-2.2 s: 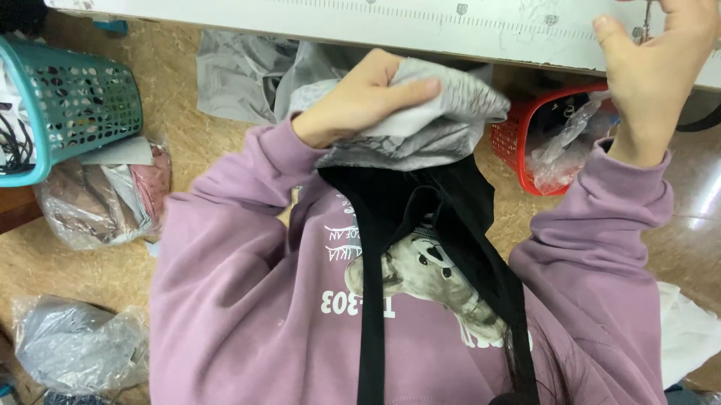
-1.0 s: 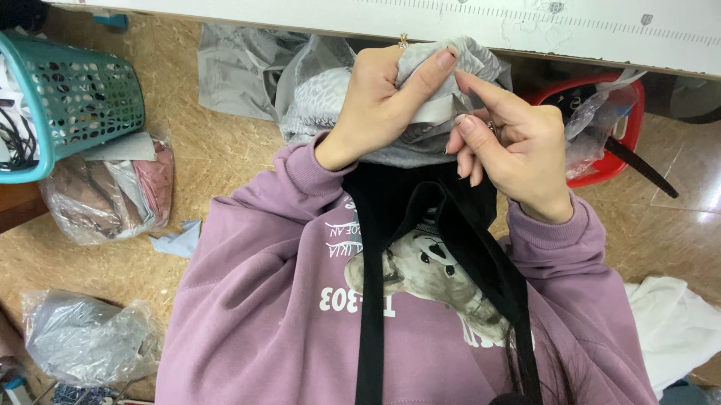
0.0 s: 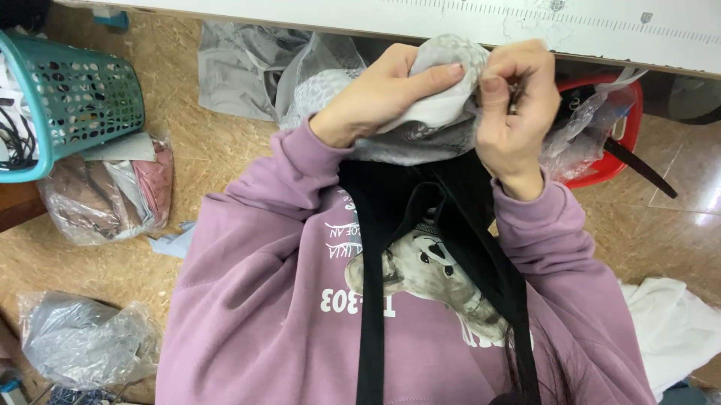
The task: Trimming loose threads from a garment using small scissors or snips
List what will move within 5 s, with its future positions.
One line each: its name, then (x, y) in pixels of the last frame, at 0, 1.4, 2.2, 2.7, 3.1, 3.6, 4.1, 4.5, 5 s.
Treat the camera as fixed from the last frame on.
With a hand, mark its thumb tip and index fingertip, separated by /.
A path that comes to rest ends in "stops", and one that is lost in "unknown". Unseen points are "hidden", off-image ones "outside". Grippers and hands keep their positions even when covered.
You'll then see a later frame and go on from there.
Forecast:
grey patterned garment: (422, 124) (421, 143) (416, 139) (412, 128) (420, 131) (415, 118) (414, 120) stops
small metal thread snips: (514, 99) (522, 66) (467, 115) (521, 79) (563, 100) (621, 14) (486, 109) (483, 109) (504, 107)
left hand: (462, 69)/(452, 93) (442, 102)/(414, 112) (444, 89)/(418, 99) (439, 53)/(409, 76) (423, 45)/(426, 63) (439, 57)/(437, 69) (452, 43)/(458, 77) (449, 45)/(417, 87) (449, 44)/(418, 85)
right hand: (492, 73)/(496, 76) (463, 75)/(472, 86) (466, 79)/(466, 77) (479, 98)/(475, 98) (525, 85)/(521, 86) (605, 9)/(617, 1) (465, 107)/(466, 59) (460, 111)/(465, 60) (465, 101)/(487, 53)

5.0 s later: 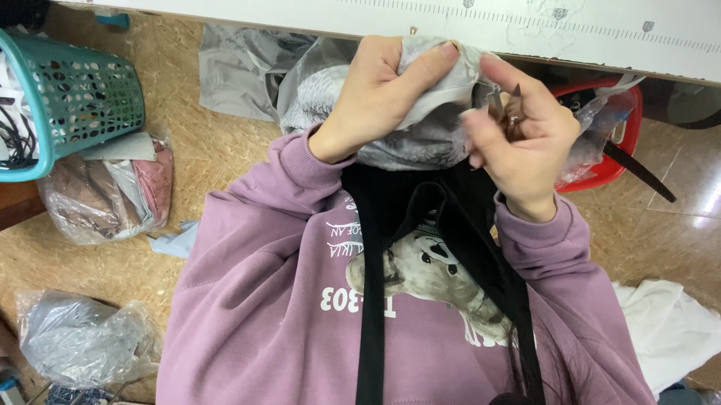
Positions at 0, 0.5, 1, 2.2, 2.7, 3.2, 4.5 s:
small metal thread snips: (507, 113) (513, 114) (536, 110) (493, 127) (500, 109) (515, 86) (571, 102)
left hand: (453, 50)/(422, 90) (464, 83)/(445, 95) (462, 78)/(437, 88) (469, 73)/(433, 98) (453, 60)/(427, 86) (451, 61)/(426, 90) (452, 66)/(459, 66)
right hand: (468, 106)/(490, 59) (484, 86)/(493, 95) (510, 81)/(511, 90) (478, 80)/(474, 78) (464, 73)/(463, 69) (469, 68)/(471, 73) (533, 93)/(522, 96)

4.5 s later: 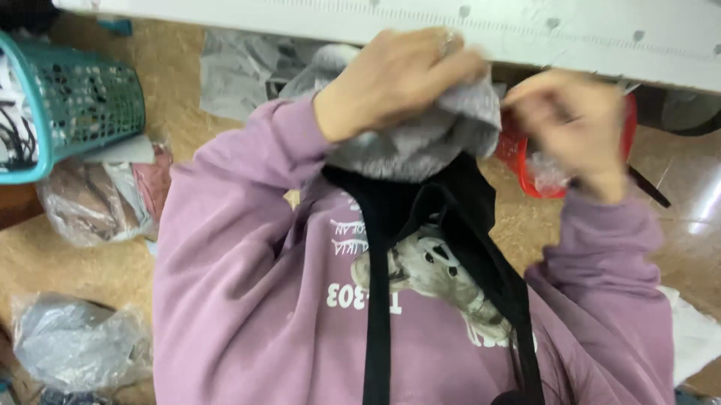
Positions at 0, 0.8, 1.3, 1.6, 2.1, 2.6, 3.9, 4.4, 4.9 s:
grey patterned garment: (419, 135) (418, 130) (415, 141) (417, 142) (420, 144) (409, 137) (410, 147) (412, 144) (413, 134)
small metal thread snips: (560, 110) (595, 44) (492, 125) (492, 124) (512, 142) (528, 129) (533, 99) (504, 124) (540, 89)
left hand: (445, 76)/(452, 76) (479, 50)/(443, 93) (476, 60)/(471, 109) (478, 63)/(466, 109) (480, 65)/(443, 108) (480, 103)/(467, 109) (469, 105)/(434, 105) (467, 95)/(439, 96) (456, 68)/(429, 76)
right hand: (524, 102)/(513, 105) (564, 49)/(574, 27) (482, 125)/(486, 81) (481, 123)/(483, 83) (478, 100)/(482, 99) (504, 107)/(501, 111) (481, 87)/(492, 93) (486, 86)/(483, 84) (503, 72)/(502, 81)

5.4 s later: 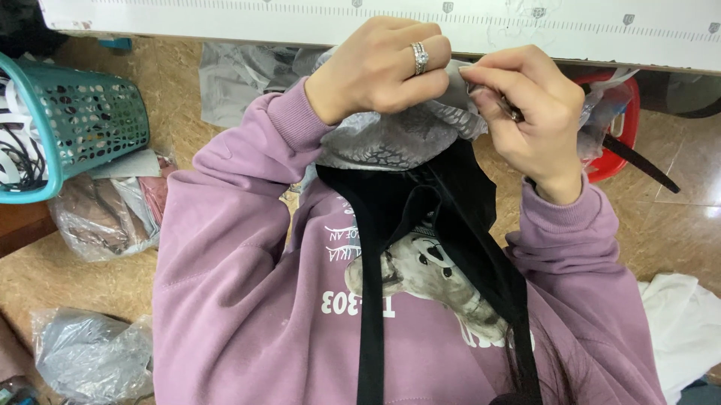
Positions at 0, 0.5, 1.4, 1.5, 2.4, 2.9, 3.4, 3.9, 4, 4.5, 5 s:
grey patterned garment: (403, 133) (403, 134) (416, 130) (419, 132) (411, 135) (412, 136) (412, 135) (406, 132) (407, 134) (408, 142) (407, 149)
small metal thread snips: (507, 107) (515, 98) (689, 26) (630, 21) (487, 115) (490, 113) (511, 123) (532, 119) (544, 119) (558, 57) (541, 117)
left hand: (444, 58)/(416, 74) (445, 60)/(413, 74) (427, 77)/(419, 83) (419, 121)/(406, 104) (456, 59)/(454, 94) (459, 59)/(462, 91) (461, 57)/(429, 93) (486, 100)/(463, 100) (493, 95)/(462, 93) (474, 128)/(482, 105) (486, 102)/(458, 114)
right hand: (476, 85)/(468, 71) (478, 72)/(486, 86) outside/(638, 12) outside/(625, 8) (473, 115)/(472, 65) (475, 112)/(474, 66) (483, 80)/(488, 82) (512, 85)/(510, 94) (522, 88)/(518, 92) (522, 46)/(525, 59) (498, 93)/(501, 92)

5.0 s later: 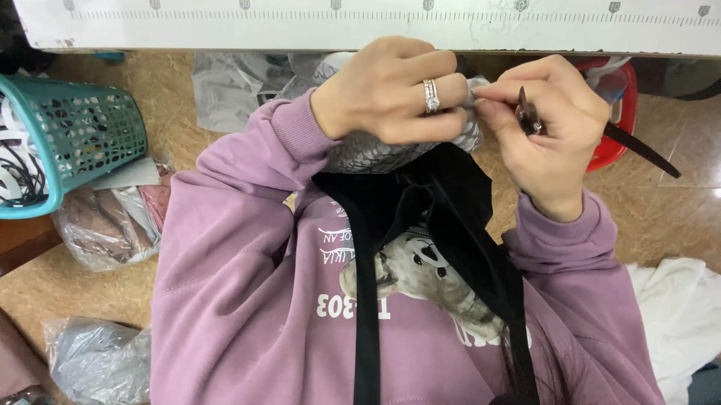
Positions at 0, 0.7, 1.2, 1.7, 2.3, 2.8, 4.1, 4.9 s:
grey patterned garment: (392, 151) (395, 143) (395, 138) (400, 129) (374, 150) (394, 126) (388, 130) (402, 133)
small metal thread snips: (527, 113) (519, 110) (525, 102) (539, 84) (553, 97) (560, 100) (534, 108) (583, 38)
left hand: (467, 101)/(441, 113) (462, 79)/(437, 99) (459, 63)/(430, 87) (451, 50)/(437, 70) (464, 95)/(433, 117) (463, 48)/(434, 71) (454, 62)/(461, 69) (453, 55)/(486, 36)
right hand: (482, 89)/(486, 88) (479, 80)/(480, 82) (481, 80)/(484, 82) (502, 69)/(502, 76) (494, 92)/(500, 97) (509, 68)/(520, 50) (477, 111)/(479, 116) (545, 39)/(562, 1)

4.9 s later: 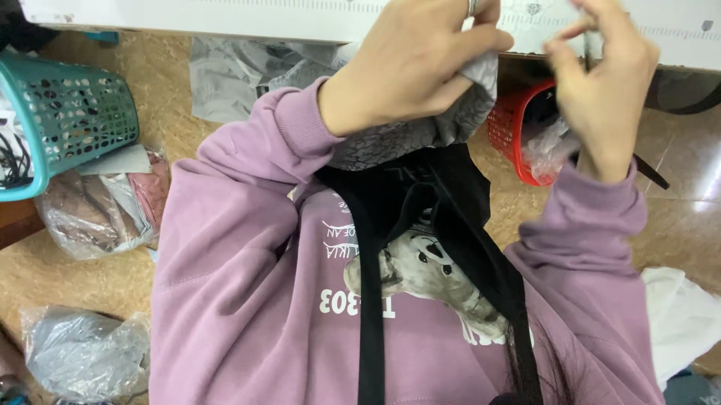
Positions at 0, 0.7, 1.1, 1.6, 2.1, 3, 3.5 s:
grey patterned garment: (411, 133) (425, 122) (428, 123) (428, 123) (433, 129) (410, 139) (409, 145)
small metal thread snips: (590, 47) (522, 148) (510, 151) (511, 150) (565, 116) (552, 116) (540, 93)
left hand: (466, 57)/(501, 40) (476, 71)/(431, 103) (475, 74)/(428, 106) (473, 72)/(425, 103) (491, 109)/(481, 111) (497, 104)/(461, 109) (482, 113)/(446, 119)
right hand: (553, 46)/(572, 9) (487, 117)/(496, 106) (473, 111)/(480, 112) (468, 114)/(481, 112) (525, 99)/(525, 99) (509, 82)/(515, 92) (484, 90)/(496, 100)

